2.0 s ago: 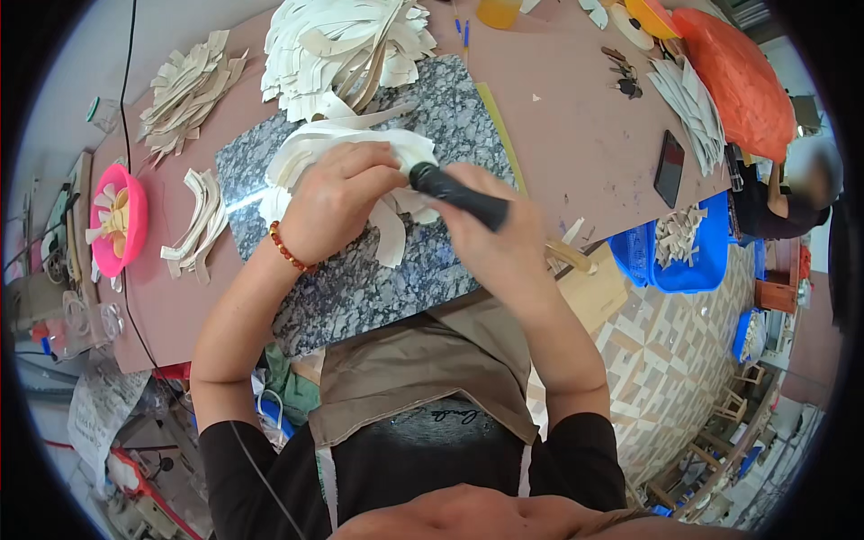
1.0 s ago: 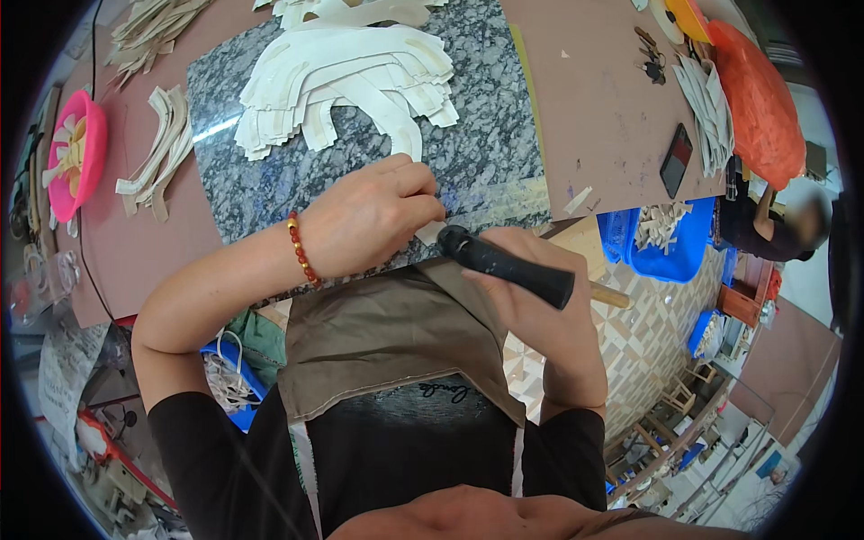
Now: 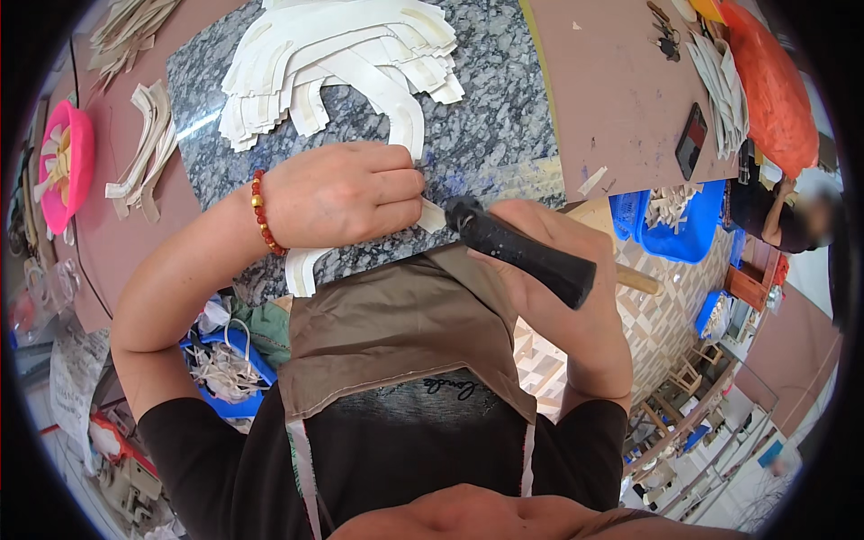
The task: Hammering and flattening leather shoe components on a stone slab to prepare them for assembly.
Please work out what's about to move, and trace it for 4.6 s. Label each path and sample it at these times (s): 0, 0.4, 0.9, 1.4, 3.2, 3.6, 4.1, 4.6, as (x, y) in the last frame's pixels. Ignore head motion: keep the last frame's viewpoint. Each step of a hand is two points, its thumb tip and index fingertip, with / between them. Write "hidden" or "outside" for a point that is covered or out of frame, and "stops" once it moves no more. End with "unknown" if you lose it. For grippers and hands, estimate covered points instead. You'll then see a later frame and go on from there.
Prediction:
black cobbler's hammer with wooden handle: (521, 251) (517, 245) (509, 238) (515, 232) (490, 229) (492, 240) (487, 234) (471, 238)
curved cream leather strip: (365, 232) (370, 227) (423, 215) (409, 209) (371, 226) (385, 220) (392, 216) (376, 221)
left hand: (384, 218)/(414, 203) (388, 213)/(400, 193) (381, 230)/(403, 204) (368, 235)/(393, 205) (353, 233)/(357, 213) (362, 230)/(369, 207) (357, 245)/(377, 216) (358, 236)/(363, 203)
right hand: (480, 247)/(490, 230) (473, 239)/(481, 222) (463, 230)/(472, 214) (461, 220)/(472, 206) (431, 241)/(436, 217) (445, 236)/(453, 215) (447, 242)/(443, 219) (422, 239)/(436, 221)

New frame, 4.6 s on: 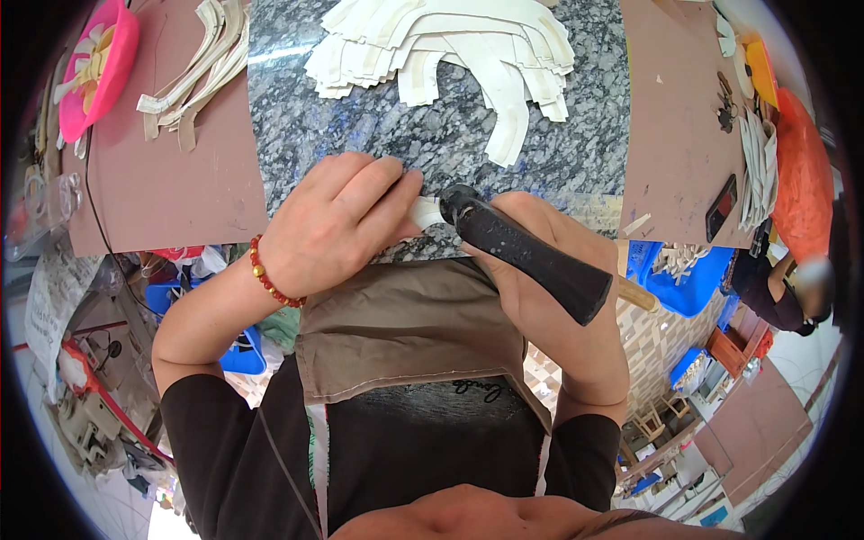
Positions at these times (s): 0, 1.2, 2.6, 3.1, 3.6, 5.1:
black cobbler's hammer with wooden handle: (527, 254) (514, 256) (560, 247) (537, 256) (560, 245) (594, 244)
curved cream leather strip: (425, 211) (418, 223) hidden (402, 209) (409, 187) (446, 227)
left hand: (400, 221)/(419, 190) (390, 246)/(403, 224) (455, 230)/(450, 219) (342, 197)/(339, 165) (422, 219)/(438, 212) (499, 228)/(512, 205)
right hand: (475, 242)/(495, 229) (469, 240)/(478, 228) (513, 252)/(528, 237) (506, 248)/(524, 234) (531, 237)/(560, 221) (555, 235)/(574, 220)

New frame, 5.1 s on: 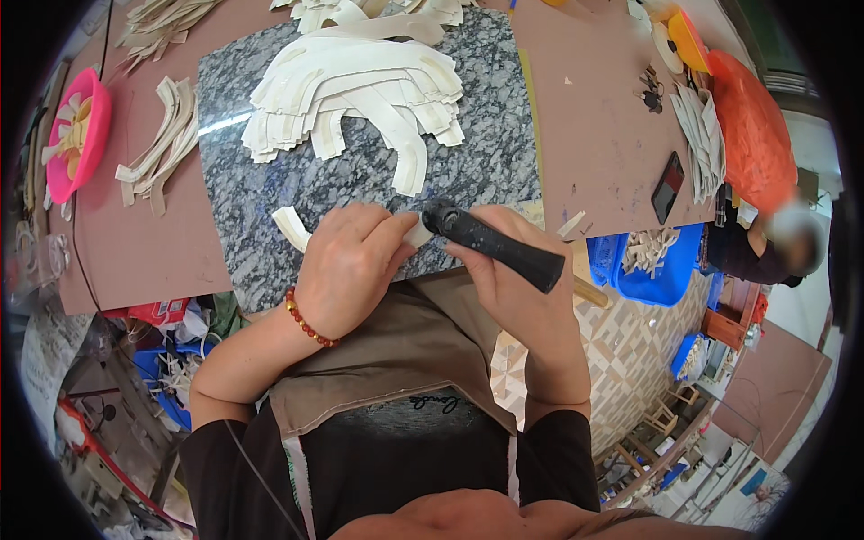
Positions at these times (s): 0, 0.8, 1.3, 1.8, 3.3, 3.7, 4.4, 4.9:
black cobbler's hammer with wooden handle: (494, 244) (502, 253) (522, 245) (499, 251) (506, 249) (517, 235) (474, 264) (491, 271)
curved cream leather strip: (354, 254) (348, 258) (347, 258) (349, 254) (391, 227) (424, 215) (436, 202) (436, 208)
left hand: (406, 249)/(411, 224) (398, 254)/(410, 231) (388, 266)/(414, 235) (373, 254)/(396, 235) (339, 260)/(360, 239) (381, 250)/(392, 232) (365, 255)/(374, 240) (337, 267)/(363, 248)
right hand: (453, 244)/(468, 226) (459, 250)/(472, 235) (463, 236)/(480, 223) (457, 251)/(463, 233) (448, 263)/(459, 240) (467, 233)/(483, 219) (441, 257)/(449, 241) (441, 274)/(447, 256)

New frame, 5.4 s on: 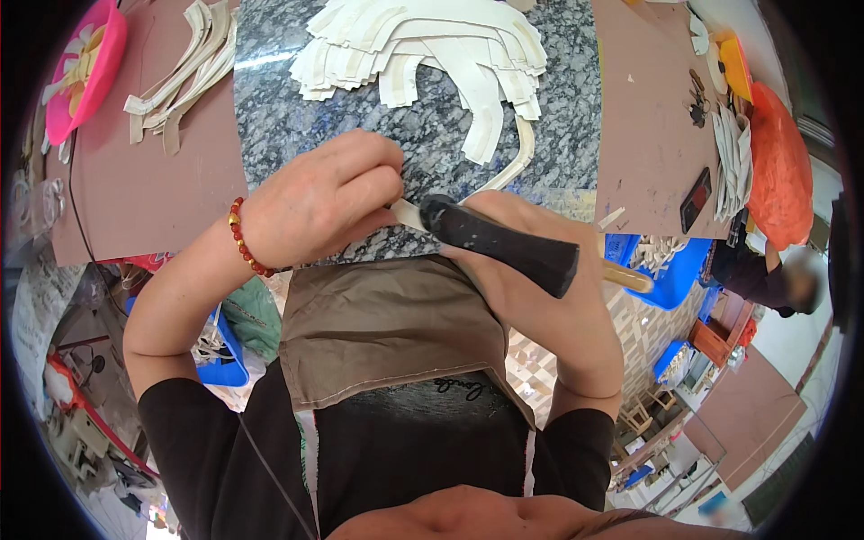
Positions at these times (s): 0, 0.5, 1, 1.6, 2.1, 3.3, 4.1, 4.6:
black cobbler's hammer with wooden handle: (502, 244) (463, 247) (608, 204) (590, 182) (575, 179) (601, 180) stops
curved cream leather strip: (489, 188) (501, 177) (475, 196) (475, 196) (475, 196) (475, 196) (476, 249) (199, 59)
left hand: (381, 222)/(391, 202) (382, 214)/(395, 182) (389, 221)/(407, 192) (563, 466)/(625, 432) (519, 523)/(592, 499) (626, 497)/(632, 468) (404, 250)/(437, 228) (207, 111)/(193, 59)
right hand: (465, 251)/(471, 228) (454, 227)/(454, 201) (555, 209)/(564, 193) (559, 177)/(559, 174) (545, 173)/(543, 169) (579, 180)/(570, 181) (562, 190)/(561, 186) (581, 189)/(569, 194)

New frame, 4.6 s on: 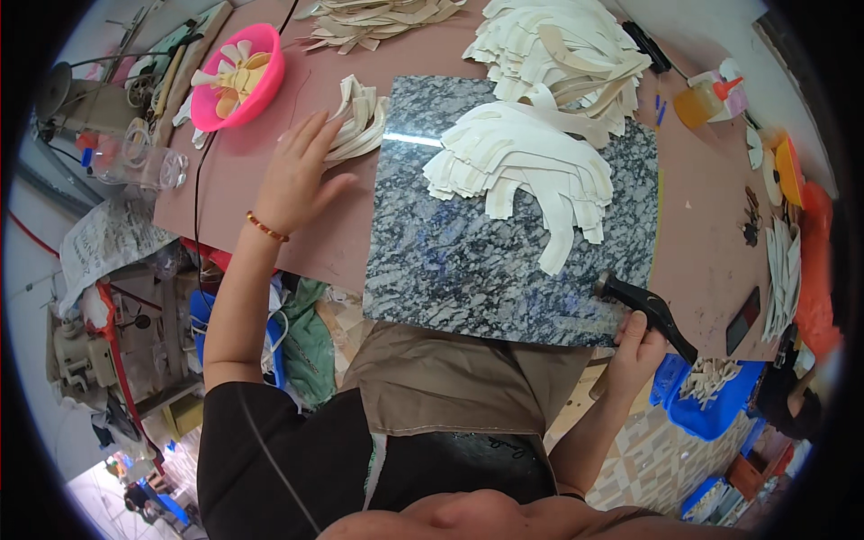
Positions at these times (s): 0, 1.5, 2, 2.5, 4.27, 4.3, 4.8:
black cobbler's hammer with wooden handle: (651, 308) (638, 309) (636, 309) (634, 312) (624, 317) (621, 319) (616, 343)
bunch of folded leather strips: (359, 131) (360, 114) outside outside hidden hidden hidden
left hand: (338, 171)/(338, 122) (324, 134)/(339, 105) (384, 2)/(388, 1) outside outside outside outside
right hand: (636, 309)/(625, 314) (623, 311)/(618, 311) (622, 310)/(616, 309) (621, 313)/(613, 319) (605, 317)/(609, 313) (605, 319)/(610, 313) (594, 347)/(601, 334)

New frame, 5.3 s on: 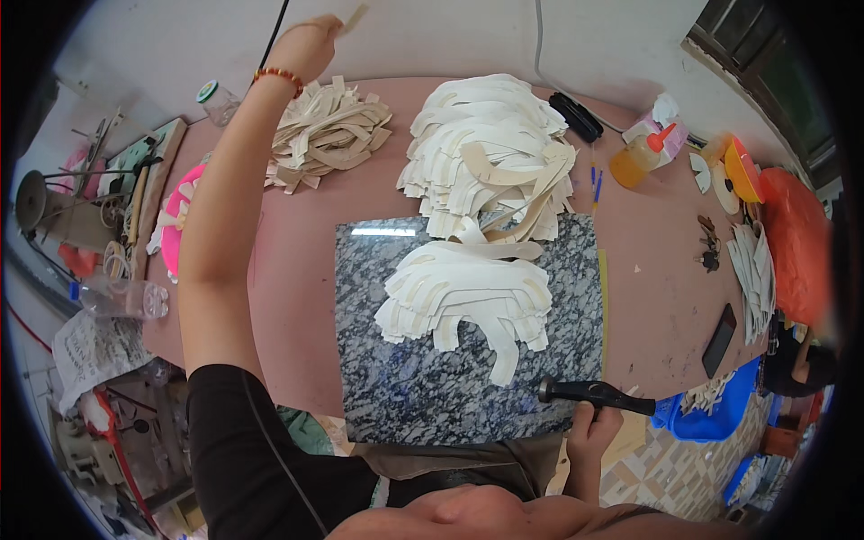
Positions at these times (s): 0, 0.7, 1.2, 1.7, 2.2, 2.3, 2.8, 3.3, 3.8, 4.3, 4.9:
black cobbler's hammer with wooden handle: (597, 394) (588, 376) (579, 372) (551, 358) (558, 354) (559, 355) (561, 355) (568, 356) (561, 357) stops
curved cream leather strip: hidden (465, 255) (462, 237) (350, 120) (442, 378) (448, 385) (434, 371) (446, 368) (428, 363) stops
left hand: (328, 37)/(330, 34) (443, 202)/(463, 189) (504, 271)/(513, 264) (353, 116)/(365, 92) (472, 356)/(499, 355) (484, 362)/(503, 363) (474, 354)/(499, 343) (484, 341)/(500, 326) (473, 326)/(488, 312) (470, 328)/(482, 317) (466, 323)/(485, 314)
right hand: (583, 398)/(583, 388) (564, 381)/(574, 370) (555, 377)/(566, 369) (526, 363)/(537, 363) (532, 360)/(544, 358) (532, 360)/(544, 357) (532, 361)/(544, 363) (541, 361)/(552, 360) (533, 362)/(547, 361) (528, 364)/(541, 366) (525, 365)/(540, 363)

